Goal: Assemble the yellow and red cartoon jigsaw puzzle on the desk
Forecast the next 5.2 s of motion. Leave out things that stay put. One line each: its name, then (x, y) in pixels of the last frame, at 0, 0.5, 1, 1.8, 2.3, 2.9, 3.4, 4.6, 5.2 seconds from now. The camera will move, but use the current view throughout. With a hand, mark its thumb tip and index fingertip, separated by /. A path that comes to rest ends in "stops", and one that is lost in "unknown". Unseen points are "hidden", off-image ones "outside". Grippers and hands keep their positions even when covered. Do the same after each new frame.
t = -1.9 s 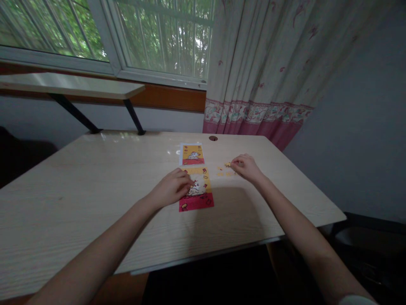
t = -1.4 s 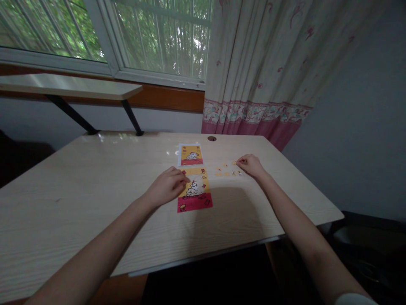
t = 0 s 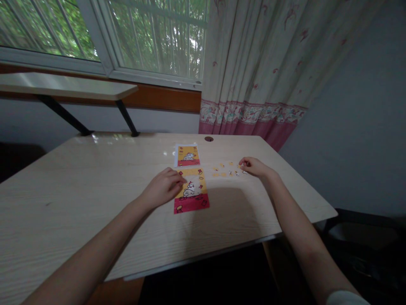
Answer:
white jigsaw piece with black lines: (244, 173) (244, 173) (244, 172) (243, 172) (210, 174) (199, 181) (197, 179) (196, 186) (196, 179)
left hand: (179, 184)/(186, 184) (179, 184)/(186, 184) (180, 184)/(187, 184) (180, 185)/(187, 184) (188, 186)/(193, 184) (194, 184)/(194, 183) (191, 182)/(192, 181) (194, 187)/(196, 184) (196, 182)/(189, 180)
right hand: (241, 168)/(240, 166) (240, 167)/(240, 166) (235, 169)/(234, 170) (245, 175)/(244, 172) (212, 175)/(213, 172) (199, 182)/(200, 180) (201, 180)/(201, 179) (199, 187)/(199, 187) (197, 184)/(199, 179)

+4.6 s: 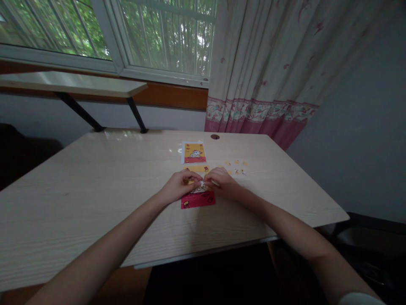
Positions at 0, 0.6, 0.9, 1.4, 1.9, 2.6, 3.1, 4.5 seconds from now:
left hand: (200, 184)/(202, 181) (202, 179)/(195, 177) (199, 176)/(197, 177) (192, 183)/(197, 182) (198, 182)/(200, 184) (197, 180)/(199, 182) (191, 186)/(201, 186) (183, 180)/(190, 182)
right hand: (205, 184)/(205, 184) (203, 181)/(205, 176) (207, 177)/(207, 177) (208, 184)/(208, 183) (206, 180)/(208, 181) (205, 184)/(205, 180) (206, 186)/(206, 183) (215, 181)/(213, 182)

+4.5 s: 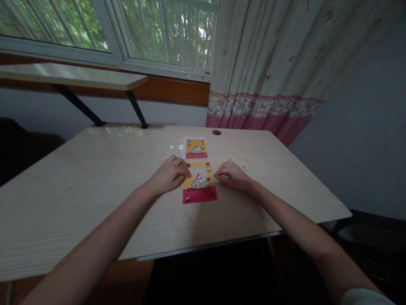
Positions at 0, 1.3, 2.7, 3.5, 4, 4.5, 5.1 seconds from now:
yellow and white jigsaw piece: hidden (239, 168) (208, 170) (207, 173) (211, 173) (208, 182) (206, 185)
left hand: (184, 175)/(191, 177) (183, 174)/(190, 176) (197, 174)/(199, 178) (198, 174)/(199, 176) (190, 172)/(195, 171) (194, 185)/(203, 186) (195, 186)/(203, 187)
right hand: (216, 177)/(215, 178) (239, 169)/(240, 167) (209, 177)/(209, 172) (210, 175)/(210, 175) (213, 174)/(214, 174) (211, 184)/(211, 183) (211, 188)/(211, 188)

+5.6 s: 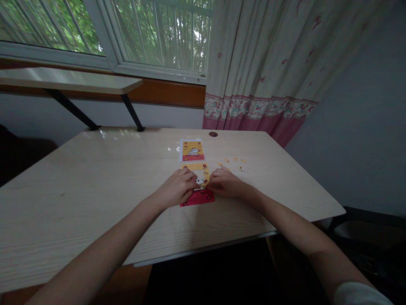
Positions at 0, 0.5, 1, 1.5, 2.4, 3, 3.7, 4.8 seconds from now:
yellow, white and red jigsaw piece: (241, 169) (241, 169) (241, 169) (241, 169) (241, 169) (239, 168) (204, 179) (209, 178)
left hand: (192, 189)/(200, 189) (182, 182)/(181, 166) (186, 186)/(184, 170) (186, 186)/(184, 170) (185, 187)/(184, 170) (186, 183)/(185, 168) (198, 181)/(198, 184) (186, 176)/(188, 172)
right hand: (209, 189)/(210, 190) (245, 155)/(244, 153) (245, 161)/(244, 159) (245, 161)/(244, 160) (243, 161)/(242, 161) (238, 171)/(235, 169) (204, 182)/(207, 178) (209, 179)/(210, 179)

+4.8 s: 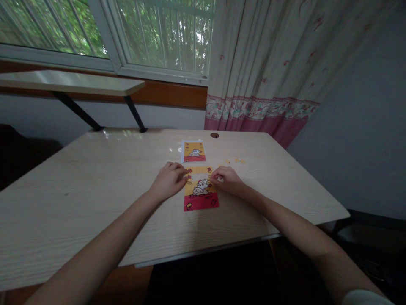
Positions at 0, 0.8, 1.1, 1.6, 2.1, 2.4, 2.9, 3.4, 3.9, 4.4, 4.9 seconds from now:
left hand: (188, 177)/(189, 173) (198, 188)/(204, 183) (200, 189)/(204, 184) (201, 189)/(205, 183) (183, 173)/(184, 167) (183, 176)/(184, 171) (184, 176)/(186, 172) (184, 177)/(188, 171) (186, 177)/(188, 172) (186, 176)/(189, 171) (191, 163)/(192, 166)
right hand: (211, 180)/(212, 180) (211, 183)/(211, 182) (210, 185)/(211, 185) (212, 180)/(212, 182) (246, 159)/(244, 159) (245, 160)/(242, 159) (244, 162)/(241, 161) stops

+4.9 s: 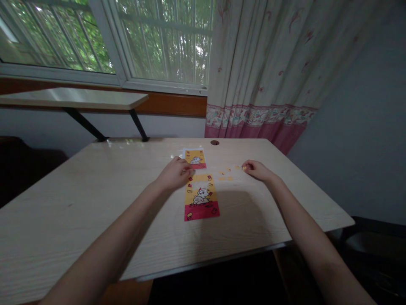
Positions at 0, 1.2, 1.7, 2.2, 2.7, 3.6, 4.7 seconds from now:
yellow jigsaw piece with red mark: (223, 174) (222, 174) (211, 173) (204, 172) (204, 176) (202, 186) (200, 187)
left hand: (192, 171)/(193, 174) (191, 177)/(191, 179) (200, 180)/(202, 180) (197, 174)/(197, 177) (197, 174)/(198, 177) (196, 183)/(197, 185) (195, 189)/(198, 191)
right hand: (245, 170)/(242, 169) (224, 175)/(223, 174) (214, 173)/(212, 172) (211, 172)/(209, 171) (209, 175)/(209, 175) (204, 187)/(206, 186) (204, 191)/(204, 189)

